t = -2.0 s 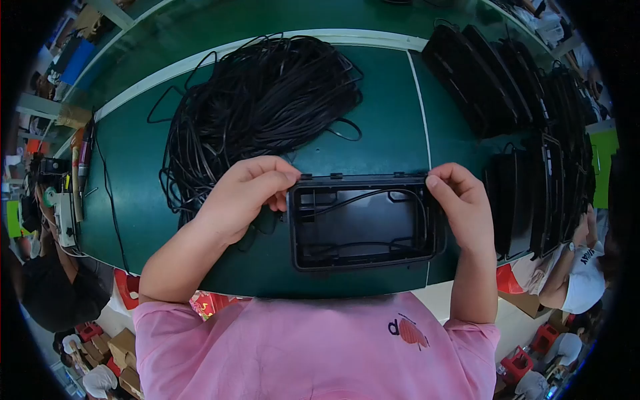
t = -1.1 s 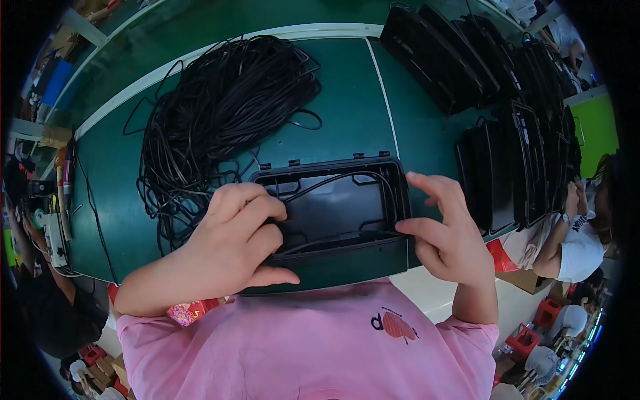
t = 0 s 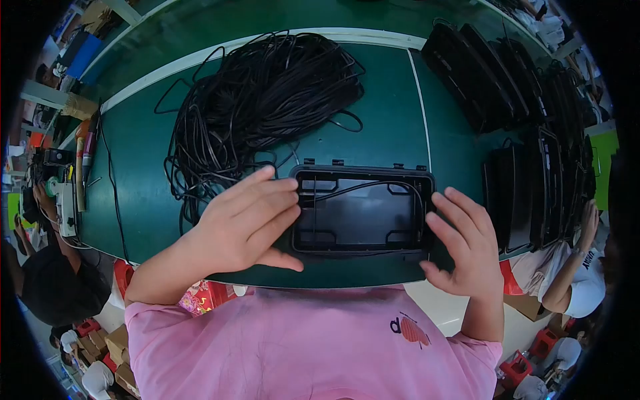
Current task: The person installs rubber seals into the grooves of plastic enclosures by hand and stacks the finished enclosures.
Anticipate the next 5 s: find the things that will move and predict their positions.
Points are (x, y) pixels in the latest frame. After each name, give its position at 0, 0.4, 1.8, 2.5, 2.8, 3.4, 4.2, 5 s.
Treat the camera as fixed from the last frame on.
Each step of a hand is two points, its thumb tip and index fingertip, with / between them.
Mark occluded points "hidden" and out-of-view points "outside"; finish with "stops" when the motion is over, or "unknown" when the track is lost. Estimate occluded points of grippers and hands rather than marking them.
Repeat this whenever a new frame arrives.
black plastic enclosure: (362, 211) (361, 217) (362, 213) (362, 213) (362, 213) (364, 212) (373, 211) (377, 211)
black rubber seal loop: (363, 171) (363, 176) (364, 173) (364, 173) (365, 173) (366, 174) (382, 174) (383, 174)
left hand: (292, 268)/(292, 208) (294, 263)/(290, 241) (289, 257)/(299, 254) (293, 261)/(300, 253) (292, 261)/(303, 253) (302, 264)/(324, 253) (358, 207)/(362, 184) (356, 227)/(357, 175)
right hand: (435, 254)/(430, 215) (407, 269)/(425, 243) (416, 258)/(425, 250) (424, 253)/(429, 245) (419, 257)/(426, 251) (407, 272)/(408, 250) (401, 201)/(407, 177) (402, 212)/(410, 181)

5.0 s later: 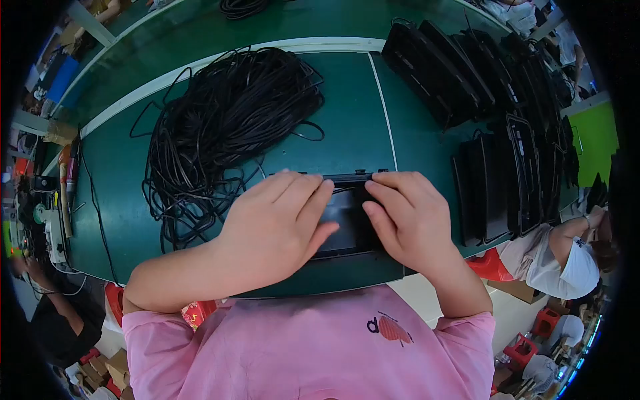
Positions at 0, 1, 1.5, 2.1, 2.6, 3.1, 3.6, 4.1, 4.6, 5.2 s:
black plastic enclosure: (342, 216) (329, 265) (280, 231) (286, 192) (307, 176) (320, 174) (325, 179) (265, 59) (246, 10) (185, 30)
black plastic enclosure: (417, 76) (417, 76) (417, 76) (417, 76) (417, 76) (417, 76) (417, 76) (417, 76) (425, 63) (304, 244)
left hand: (323, 233)/(318, 184) (345, 176)/(344, 197) (297, 145)/(316, 167) (264, 131)/(293, 131) (280, 202)/(291, 158) (287, 232)/(299, 178) (286, 245)/(299, 183) (218, 117)/(241, 92) (244, 24)/(238, 27) (201, 90)/(204, 83)
right hand: (369, 214)/(373, 184) (390, 202)/(377, 196) (394, 116)/(349, 141) (360, 153)/(341, 148) (377, 147)/(372, 136) (393, 139)/(368, 135) (402, 139)/(358, 141) (459, 73)/(462, 63) (458, 66)/(455, 53) (304, 217)/(294, 203)

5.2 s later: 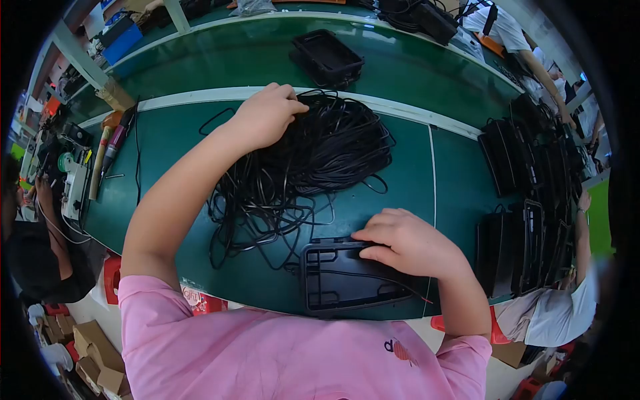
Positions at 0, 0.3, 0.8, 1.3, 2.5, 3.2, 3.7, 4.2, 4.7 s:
black rubber seal loop: hidden hidden (314, 40) (379, 172) (360, 261) (360, 240) (364, 241) (363, 242) (368, 236)
left hand: (291, 117)/(294, 112) (297, 106)/(294, 99) (271, 26)/(271, 26) (274, 154)/(276, 147) (287, 263)/(287, 258) (300, 247)/(298, 241) (306, 238)/(308, 234) (302, 239)/(301, 233) (314, 230)/(314, 228)
right hand: (368, 251)/(359, 239) (326, 199)/(329, 171) (298, 156)/(288, 145) (459, 204)/(452, 194) (416, 262)/(413, 261) (412, 247)/(414, 240) (418, 249)/(422, 246) (412, 254)/(413, 246) (414, 243)/(419, 244)

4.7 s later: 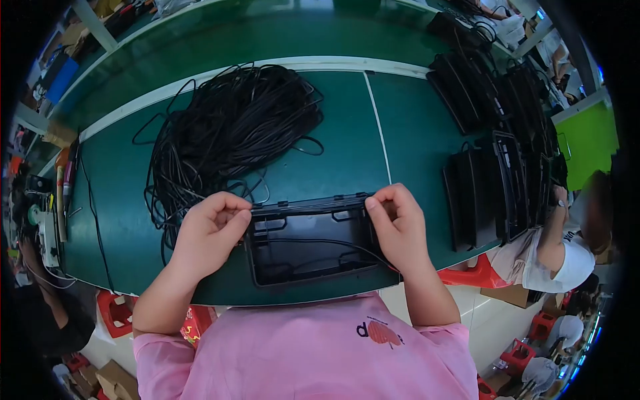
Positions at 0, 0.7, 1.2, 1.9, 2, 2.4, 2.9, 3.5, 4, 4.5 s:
left hand: (247, 214)/(248, 211) (244, 219)/(244, 213) (248, 219)/(248, 214) (249, 217)/(246, 207) (263, 251)/(253, 228) (288, 304)/(273, 276) (284, 309)/(276, 281) (283, 291)/(278, 281) (284, 293)/(278, 282) (287, 294)/(281, 283)
right hand: (367, 204)/(373, 203) (373, 207)/(377, 204) (373, 205)/(378, 202) (373, 199)/(374, 196) (388, 208)/(389, 199) (392, 268)/(375, 250) (378, 274)/(381, 261) (384, 267)/(384, 238) (371, 201)/(372, 197) (373, 205)/(375, 199)

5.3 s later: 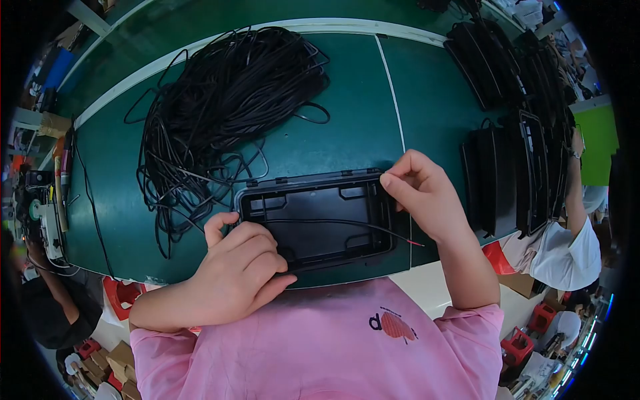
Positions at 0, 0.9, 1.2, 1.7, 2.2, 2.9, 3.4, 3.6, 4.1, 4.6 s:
left hand: (285, 281)/(279, 271) (288, 277)/(279, 268) (282, 284)/(274, 272) (266, 286)/(259, 245) (257, 281)/(247, 237) (261, 282)/(246, 261) (257, 279)/(245, 259) (255, 277)/(245, 260) (261, 280)/(257, 275) (254, 275)/(254, 273)
right hand: (382, 177)/(388, 181) (380, 180)/(382, 179) (399, 233)/(398, 212) (379, 267)/(387, 229) (378, 266)/(388, 233) (389, 273)/(404, 252) (379, 266)/(385, 247) (382, 262)/(384, 251) (385, 261)/(388, 257) (385, 257)/(388, 257)

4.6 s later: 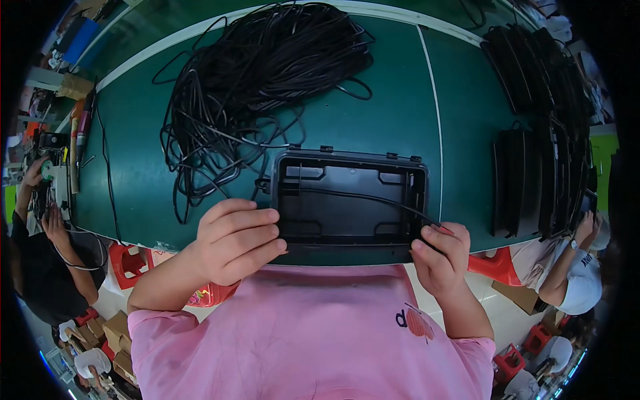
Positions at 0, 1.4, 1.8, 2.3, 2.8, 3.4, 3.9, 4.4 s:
black plastic enclosure: (349, 203) (350, 194) (350, 194) (346, 191) (345, 189) (334, 182) (338, 178) (356, 178)
left hand: (276, 247)/(279, 244) (283, 246)/(298, 239) (284, 246)/(313, 238) (275, 236)/(313, 236) (284, 239)/(318, 237) (290, 245)/(313, 228) (272, 239)/(280, 217) (287, 234)/(289, 224)
right hand: (411, 244)/(416, 242) (405, 243)/(399, 234) (383, 249)/(373, 235) (352, 277)/(360, 231) (329, 109)/(328, 59) (244, 115)/(229, 77) (273, 193)/(264, 121) (352, 263)/(360, 205)

